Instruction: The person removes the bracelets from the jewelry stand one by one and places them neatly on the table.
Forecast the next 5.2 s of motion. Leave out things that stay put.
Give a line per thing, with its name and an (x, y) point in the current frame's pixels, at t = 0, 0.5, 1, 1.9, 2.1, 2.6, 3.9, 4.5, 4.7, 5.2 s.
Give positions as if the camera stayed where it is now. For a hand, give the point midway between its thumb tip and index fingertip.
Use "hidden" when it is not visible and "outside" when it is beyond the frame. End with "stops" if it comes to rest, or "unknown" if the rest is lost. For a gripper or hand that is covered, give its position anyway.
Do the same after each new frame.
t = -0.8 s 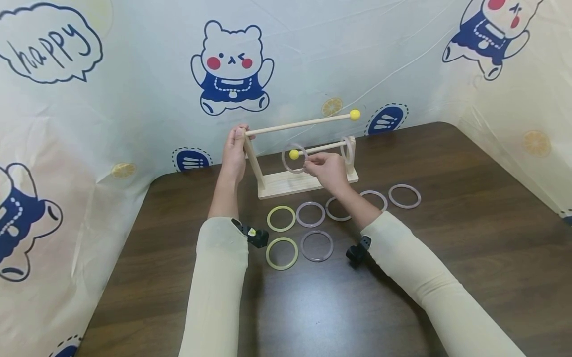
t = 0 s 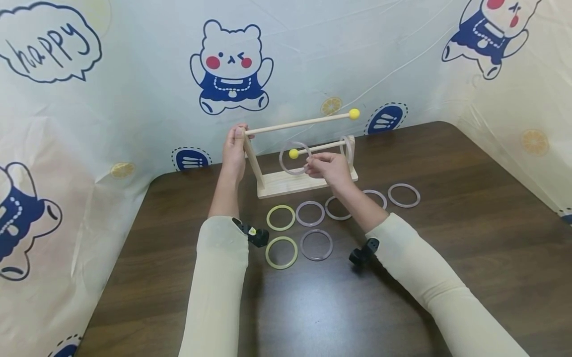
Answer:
translucent mauve bracelet: (295, 159) (298, 163) (300, 173) (304, 199) (308, 205) (318, 212) (351, 235) (354, 239) stops
right hand: (300, 159) (303, 164) (305, 172) (308, 193) (312, 196) (321, 203) (352, 222) (354, 226) stops

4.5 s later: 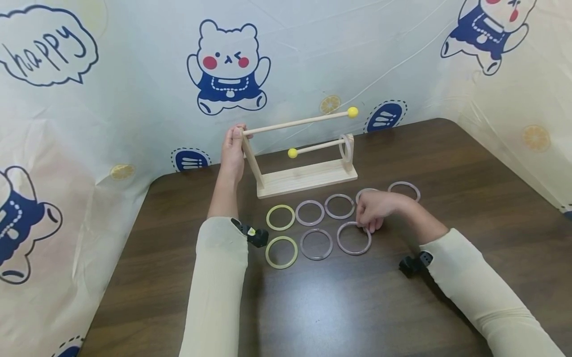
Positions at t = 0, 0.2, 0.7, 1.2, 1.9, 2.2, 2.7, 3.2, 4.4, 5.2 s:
right hand: (354, 225) (355, 225) (355, 226) (354, 226) (345, 206) (341, 183) (347, 159) (343, 151) (341, 150) (337, 148)

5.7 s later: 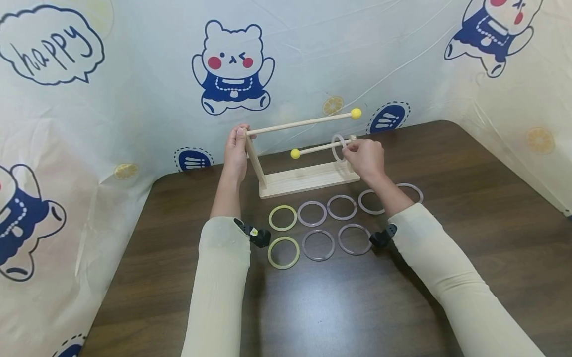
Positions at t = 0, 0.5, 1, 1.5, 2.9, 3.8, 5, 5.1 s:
pale lavender bracelet: (340, 149) (335, 149) (331, 150) (327, 151) (315, 155) (308, 157) (296, 157) (294, 157)
right hand: (337, 149) (333, 150) (329, 151) (325, 150) (312, 156) (306, 157) (294, 157) (293, 158)

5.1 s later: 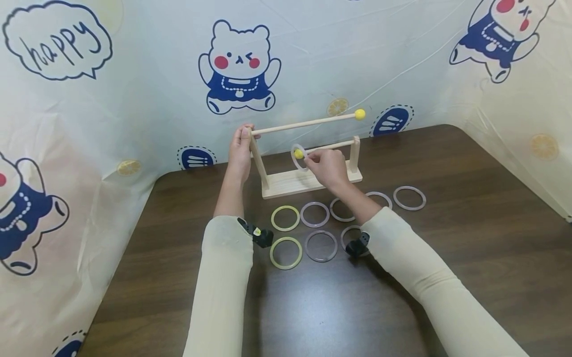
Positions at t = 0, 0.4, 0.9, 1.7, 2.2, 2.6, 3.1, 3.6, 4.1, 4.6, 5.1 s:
pale lavender bracelet: (299, 158) (296, 158) (301, 163) (302, 168) (308, 173) (319, 178) (332, 182) (343, 188) (356, 197) (370, 203) (383, 207)
right hand: (298, 159) (294, 160) (304, 162) (309, 167) (315, 170) (327, 174) (339, 178) (349, 184) (363, 192) (377, 197) (389, 200)

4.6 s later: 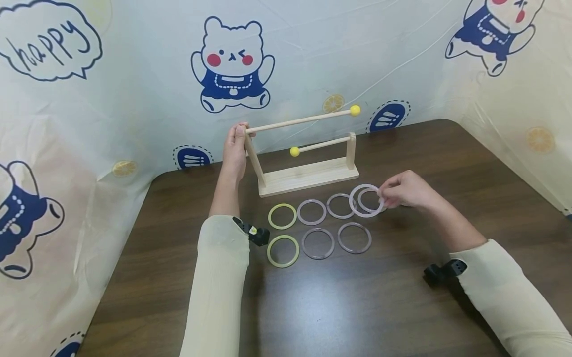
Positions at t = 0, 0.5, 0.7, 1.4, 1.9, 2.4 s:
pale lavender bracelet: (366, 200) (379, 204) (382, 209) (389, 226) (390, 230) (390, 231)
right hand: (373, 194) (385, 197) (388, 201) (392, 217) (394, 224) (395, 223)

